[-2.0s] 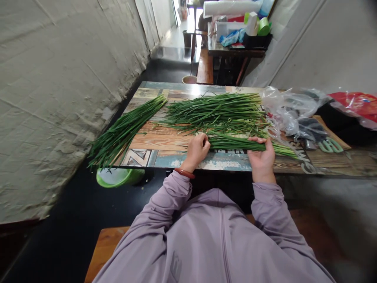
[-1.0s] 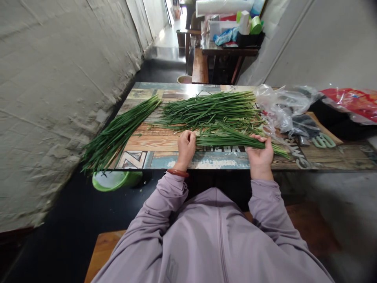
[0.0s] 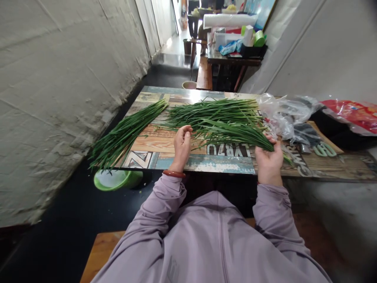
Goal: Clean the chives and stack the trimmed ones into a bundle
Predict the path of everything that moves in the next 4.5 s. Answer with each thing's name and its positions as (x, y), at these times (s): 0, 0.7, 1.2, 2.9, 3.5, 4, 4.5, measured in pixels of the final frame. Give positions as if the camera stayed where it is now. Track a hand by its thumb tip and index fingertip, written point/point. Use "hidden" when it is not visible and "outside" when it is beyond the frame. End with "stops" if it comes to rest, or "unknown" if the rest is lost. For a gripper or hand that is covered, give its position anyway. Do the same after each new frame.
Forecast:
thick bunch of green chives: (249, 137) (253, 136) (263, 130) (271, 134) (282, 134) (240, 136) (169, 121)
left hand: (188, 133)/(191, 128) (196, 136)/(200, 137) (188, 131)/(190, 135) (199, 141)/(196, 149) (190, 133)/(190, 136) (240, 152)/(237, 117) (175, 124)/(173, 122)
right hand: (277, 140)/(278, 143) (285, 133)/(283, 139) (300, 127)/(296, 134) unknown

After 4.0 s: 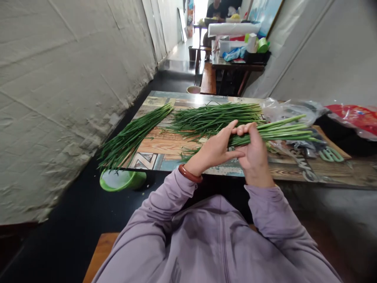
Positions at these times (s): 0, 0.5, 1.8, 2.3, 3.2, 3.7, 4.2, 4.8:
thick bunch of green chives: (244, 138) (175, 124) (137, 125) (141, 125) stops
left hand: (244, 155)/(241, 120) (181, 127)/(179, 125) (165, 117)/(157, 105) (229, 142)/(231, 140) (226, 124)/(224, 128) (222, 122)/(223, 127) (222, 116)/(222, 120) (228, 126)/(227, 132)
right hand: (252, 122)/(247, 134) (208, 140)/(207, 138) (204, 145)/(203, 146) (214, 143)/(214, 140) (232, 124)/(229, 126) (241, 131)/(241, 131) (237, 125)/(237, 127) (233, 124)/(232, 126)

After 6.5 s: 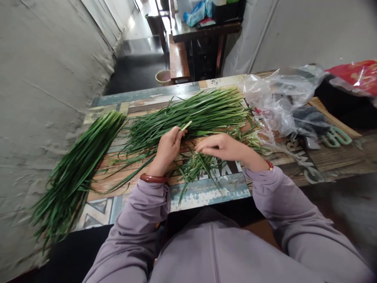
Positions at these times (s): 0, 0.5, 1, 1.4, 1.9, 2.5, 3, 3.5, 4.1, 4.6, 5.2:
small bunch of green chives: (162, 148) (164, 149) (163, 149) (172, 154) (164, 148) (167, 148) (165, 149) (169, 154) (165, 149) (148, 147) (166, 154)
heap of chive trimmings: (205, 163) (206, 160) (206, 160) (206, 160) (209, 162) (213, 157) stops
left hand: (183, 131)/(186, 136) (185, 131)/(188, 137) (187, 133)/(191, 136) (199, 142)/(197, 149) (184, 133)/(183, 142) (189, 134)/(187, 143) (191, 136)/(184, 144) (194, 142)/(194, 145) (186, 137)/(190, 131) (169, 128)/(172, 125) (194, 141)/(197, 142)
right hand: (203, 152)/(198, 153) (216, 133)/(216, 134) (207, 135)/(206, 136) (213, 123)/(207, 133) (200, 176)/(193, 170) (219, 127)/(214, 130) (209, 137)/(209, 137) (219, 126)/(217, 129) (222, 132)/(221, 131) (219, 123)/(218, 122) (203, 139)/(204, 137)

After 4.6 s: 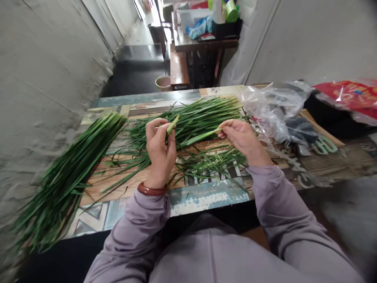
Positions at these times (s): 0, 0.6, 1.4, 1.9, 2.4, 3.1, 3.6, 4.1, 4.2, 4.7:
small bunch of green chives: (153, 149) (168, 157) (164, 153) (171, 161) (171, 160) stops
left hand: (174, 131)/(177, 129) (197, 145)/(199, 146) (191, 142)/(192, 144) (200, 151)/(197, 152) (201, 152)/(199, 152) (195, 154)/(197, 150) (200, 151)/(204, 147) (196, 147)/(197, 149) (196, 147)/(197, 149) (197, 153)/(201, 149)
right hand: (221, 128)/(220, 128) (205, 143)/(206, 141) (208, 137)/(203, 137) (204, 145)/(204, 146) (237, 115)/(233, 123) (222, 131)/(220, 133) (206, 148)/(202, 150) (208, 143)/(207, 140) (208, 142)/(208, 141) (205, 142)/(203, 146)

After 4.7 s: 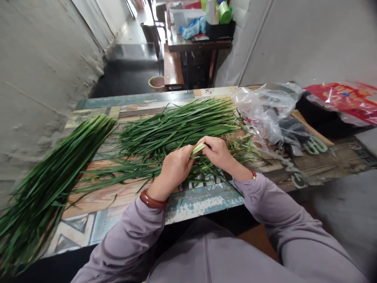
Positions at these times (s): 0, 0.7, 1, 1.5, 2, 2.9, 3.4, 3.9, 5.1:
small bunch of green chives: (166, 164) (165, 165) (165, 164) (164, 165) (165, 166) (164, 164) (166, 165) (148, 160) (163, 164)
left hand: (191, 157)/(195, 153) (191, 154)/(192, 154) (193, 154)/(191, 155) (192, 153)/(192, 153) (193, 156)/(196, 155) (193, 150)/(189, 160) (194, 156)/(198, 154) (171, 147)/(174, 145) (191, 152)/(194, 152)
right hand: (199, 145)/(197, 150) (206, 137)/(207, 140) (215, 131)/(211, 133) (223, 128)/(223, 130) (226, 123)/(223, 128) (216, 128)/(213, 134) (203, 146)/(202, 146) (226, 124)/(223, 125) (199, 150)/(197, 147)

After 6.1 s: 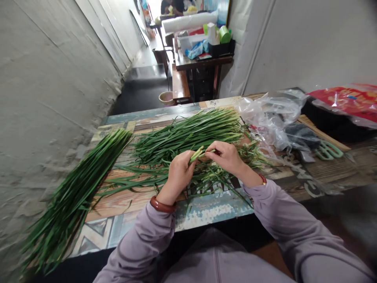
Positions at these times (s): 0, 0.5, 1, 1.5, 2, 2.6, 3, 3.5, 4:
small bunch of green chives: (170, 171) (178, 174) (174, 171) stops
left hand: (196, 159)/(199, 162) (197, 168)/(204, 164) (198, 161)/(200, 159) stops
right hand: (205, 154)/(207, 156) (219, 136)/(218, 145) (229, 137)/(229, 138) (207, 156)/(206, 160) (213, 146)/(207, 147) (209, 151)/(209, 155) (232, 134)/(231, 139) (231, 139)/(230, 141) (204, 157)/(205, 160)

